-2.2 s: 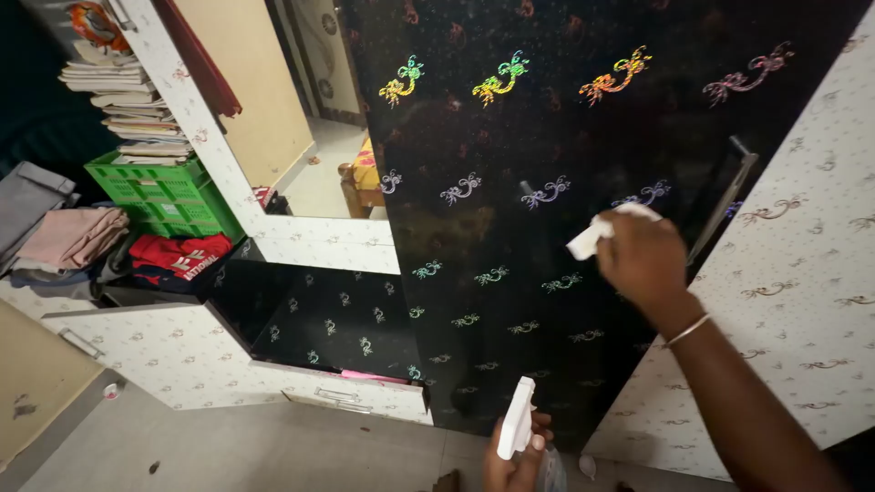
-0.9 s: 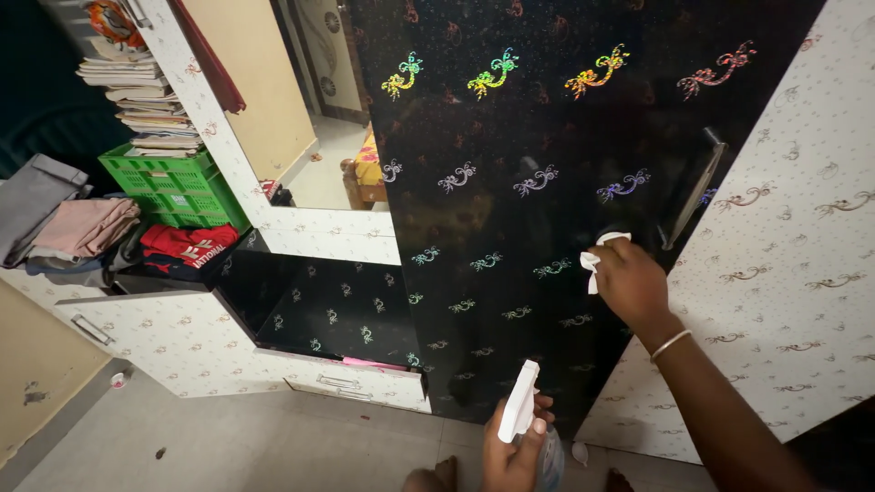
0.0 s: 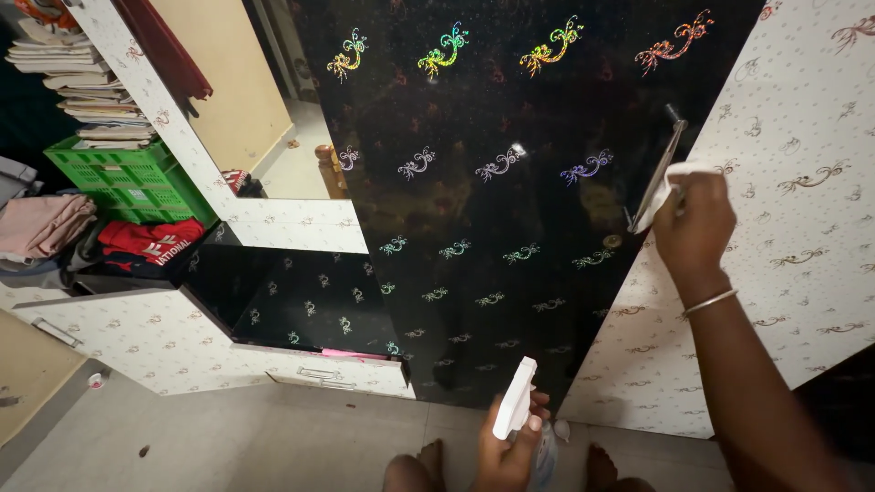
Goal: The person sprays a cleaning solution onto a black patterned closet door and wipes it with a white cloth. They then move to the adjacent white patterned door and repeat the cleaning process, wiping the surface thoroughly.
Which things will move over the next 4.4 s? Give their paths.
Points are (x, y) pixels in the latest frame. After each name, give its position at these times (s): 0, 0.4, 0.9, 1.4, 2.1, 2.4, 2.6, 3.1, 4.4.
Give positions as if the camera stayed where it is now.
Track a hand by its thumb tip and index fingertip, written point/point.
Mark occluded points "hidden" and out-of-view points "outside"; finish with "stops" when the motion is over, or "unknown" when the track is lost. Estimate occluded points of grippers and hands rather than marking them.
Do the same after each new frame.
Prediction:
white cloth: (675, 183) (633, 246) (574, 252) (562, 263) (551, 315) (581, 329) (594, 331) (546, 161) (435, 189)
clear spray bottle with white trigger: (528, 424) (531, 426) (531, 396) (500, 316) (539, 360) (564, 361) (601, 381) (652, 393) (642, 396)
left hand: (536, 415)/(533, 389) (541, 417)/(538, 393) (542, 387)/(541, 370) (515, 297)/(513, 292) (554, 330)/(550, 318) (591, 344)/(586, 328) (612, 368)/(597, 322) (561, 211)/(566, 176) (474, 225)/(448, 188)
right hand: (676, 188)/(672, 189) (640, 238)/(644, 235) (582, 249)/(589, 241) (569, 256)/(573, 250) (545, 362)/(553, 322) (540, 394)/(567, 350) (576, 380)/(594, 355) (625, 396)/(634, 374) (619, 395)/(630, 369)

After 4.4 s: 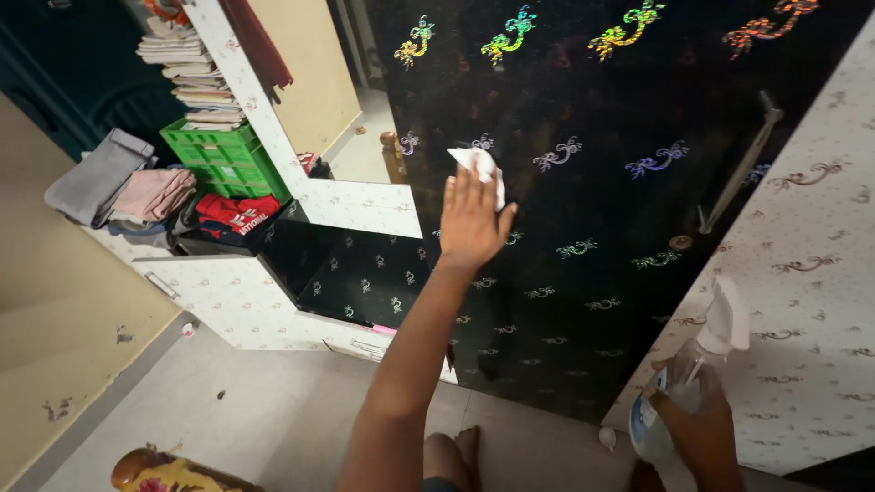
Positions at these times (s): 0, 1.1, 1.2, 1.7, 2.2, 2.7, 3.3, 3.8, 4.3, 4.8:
white cloth: (479, 169) (425, 179) (424, 191) (504, 199) (612, 230) (663, 241) (569, 207) (551, 202) (552, 203) (579, 152)
clear spray bottle with white trigger: (681, 396) (674, 398) (676, 398) (673, 396) (702, 403) (718, 412) (723, 375) (731, 229) (699, 220) (696, 219)
left hand: (515, 207)/(492, 169) (478, 185)/(425, 167) (472, 196)/(420, 181) (570, 243)/(522, 198) (617, 284)/(623, 241) (643, 289)/(667, 252) (568, 253)/(577, 220) (563, 252)/(565, 213) (560, 253)/(565, 211) (599, 218)/(590, 171)
right hand: (655, 392)/(670, 368) (648, 401)/(660, 380) (646, 401)/(662, 379) (644, 403)/(659, 382) (669, 412)/(685, 384) (685, 416)/(702, 387) (696, 377)/(712, 360) (708, 251)/(723, 184) (676, 239)/(678, 194) (669, 243)/(680, 198)

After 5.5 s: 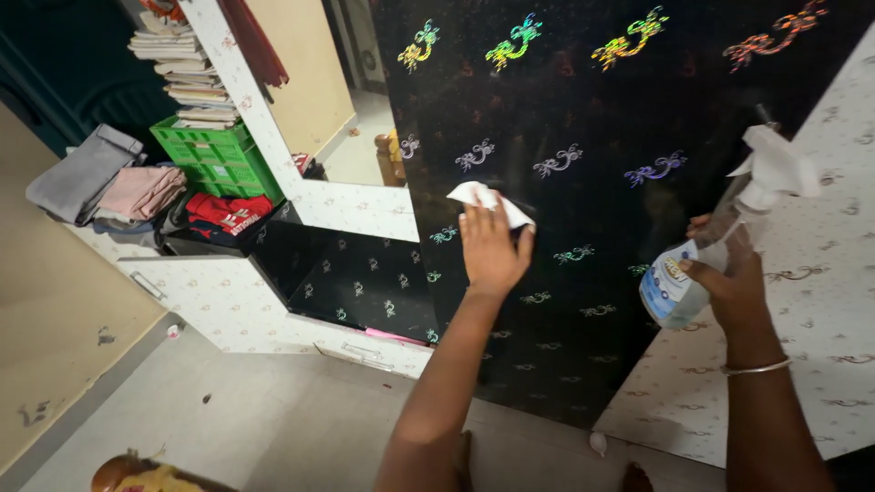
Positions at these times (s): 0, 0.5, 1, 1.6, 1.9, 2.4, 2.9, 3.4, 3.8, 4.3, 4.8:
white cloth: (487, 204) (511, 260) (524, 256) (445, 236) (521, 184) (643, 156) (652, 169) (632, 234) (609, 245) (785, 172) (777, 206)
clear spray bottle with white trigger: (714, 243) (713, 243) (711, 245) (710, 243) (708, 244) (696, 248) (693, 247) (690, 248) (698, 276) (723, 446) (745, 461)
left hand: (531, 230)/(495, 195) (562, 289)/(522, 255) (553, 290)/(531, 254) (516, 239)/(454, 225) (601, 226)/(537, 178) (660, 228)/(660, 170) (635, 233)/(651, 191) (626, 286)/(637, 246) (615, 298)/(618, 261) (773, 228)/(789, 184) (725, 248)/(770, 218)
right hand: (686, 268)/(694, 225) (695, 261)/(702, 232) (693, 263)/(699, 232) (689, 262)/(698, 231) (687, 265)/(694, 231) (669, 269)/(685, 227) (667, 267)/(686, 220) (663, 270)/(682, 224) (672, 293)/(701, 231) (704, 451)/(730, 397) (721, 464)/(748, 409)

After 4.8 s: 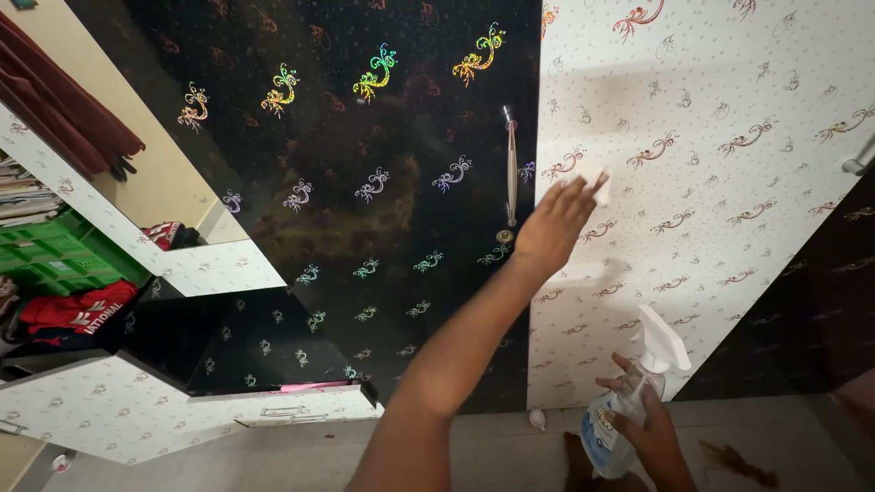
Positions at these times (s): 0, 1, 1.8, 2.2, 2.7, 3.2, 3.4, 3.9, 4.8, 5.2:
white cloth: (592, 184) (617, 209) (516, 246) (473, 261) (372, 269) (280, 181) (306, 201) (253, 182) (473, 92) (456, 111)
clear spray bottle with white trigger: (625, 406) (659, 431) (600, 426) (575, 424) (573, 427) (547, 426) (542, 425) (547, 427) (566, 423) (564, 423)
left hand: (566, 228)/(591, 196) (599, 252)/(612, 218) (506, 283)/(516, 254) (480, 302)/(477, 270) (401, 299)/(373, 261) (352, 210)/(288, 173) (371, 235)/(309, 192) (333, 208)/(264, 174) (503, 195)/(483, 114) (464, 206)/(461, 134)
right hand: (608, 415)/(619, 359) (644, 445)/(649, 398) (584, 440)/(588, 388) (561, 442)/(565, 383) (557, 441)/(567, 382) (529, 439)/(537, 384) (525, 438)/(532, 383) (528, 438)/(534, 387) (539, 430)/(541, 383) (538, 427)/(539, 381)

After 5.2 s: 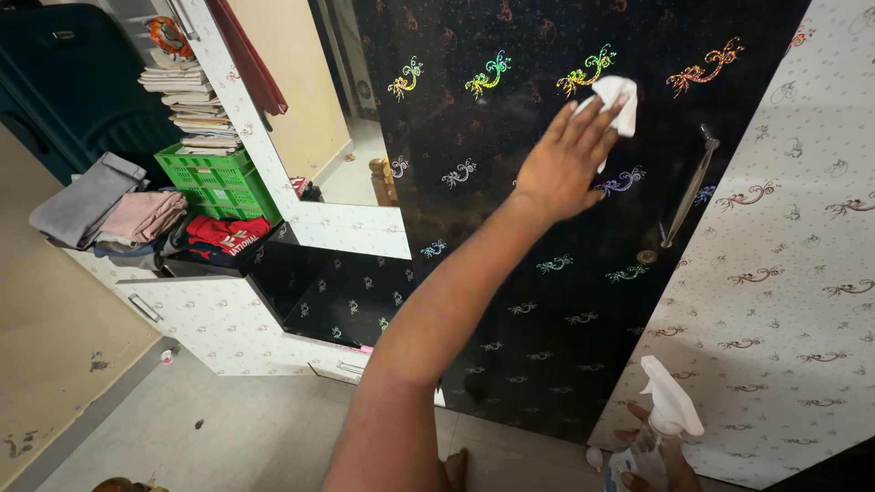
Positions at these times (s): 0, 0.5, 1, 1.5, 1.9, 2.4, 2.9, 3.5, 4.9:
white cloth: (614, 104) (607, 20) (527, 31) (514, 141) (504, 158) (534, 203) (486, 229) (433, 229) (574, 236)
clear spray bottle with white trigger: (648, 448) (661, 451) (675, 421) (705, 265) (681, 268) (677, 286) (680, 283) (681, 282) (673, 285)
left hand: (597, 200)/(613, 128) (611, 94)/outside (579, 122)/(541, 38) (550, 215)/(527, 143) (543, 233)/(518, 161) (569, 279)/(546, 214) (521, 290)/(497, 238) (498, 264)/(440, 222) (590, 289)/(585, 252)
right hand: (619, 443)/(625, 399) (629, 441)/(634, 400) (649, 423)/(653, 381) (677, 281)/(706, 213) (661, 284)/(684, 226) (657, 300)/(675, 246) (661, 303)/(672, 250) (662, 300)/(672, 258) (651, 304)/(662, 259)

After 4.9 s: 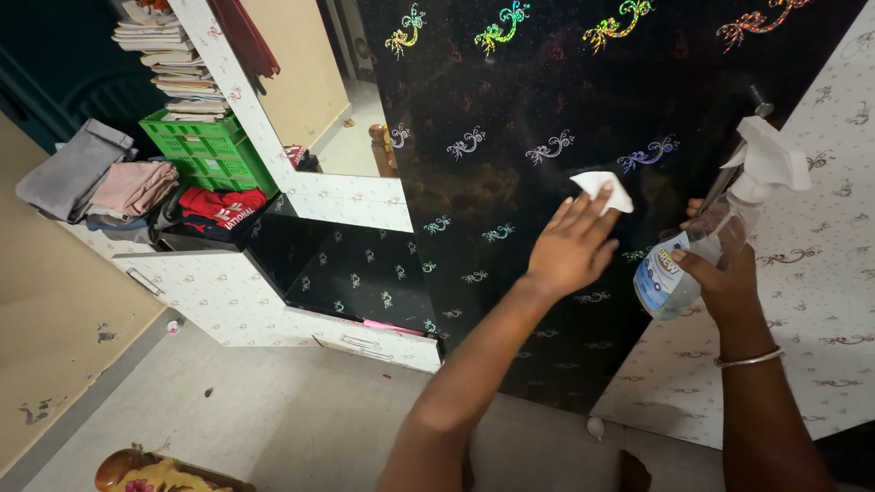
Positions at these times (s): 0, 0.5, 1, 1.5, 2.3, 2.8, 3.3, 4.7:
white cloth: (602, 190) (582, 319) (544, 398) (529, 394) (456, 212) (552, 223) (567, 260) (558, 251)
clear spray bottle with white trigger: (701, 239) (697, 235) (686, 247) (698, 245) (705, 245) (692, 239) stops
left hand: (614, 244)/(612, 205) (570, 312)/(570, 283) (537, 394)/(543, 383) (514, 365)/(520, 366) (481, 218)/(452, 202) (600, 251)/(572, 217) (580, 292)/(584, 263) (552, 280)/(566, 251)

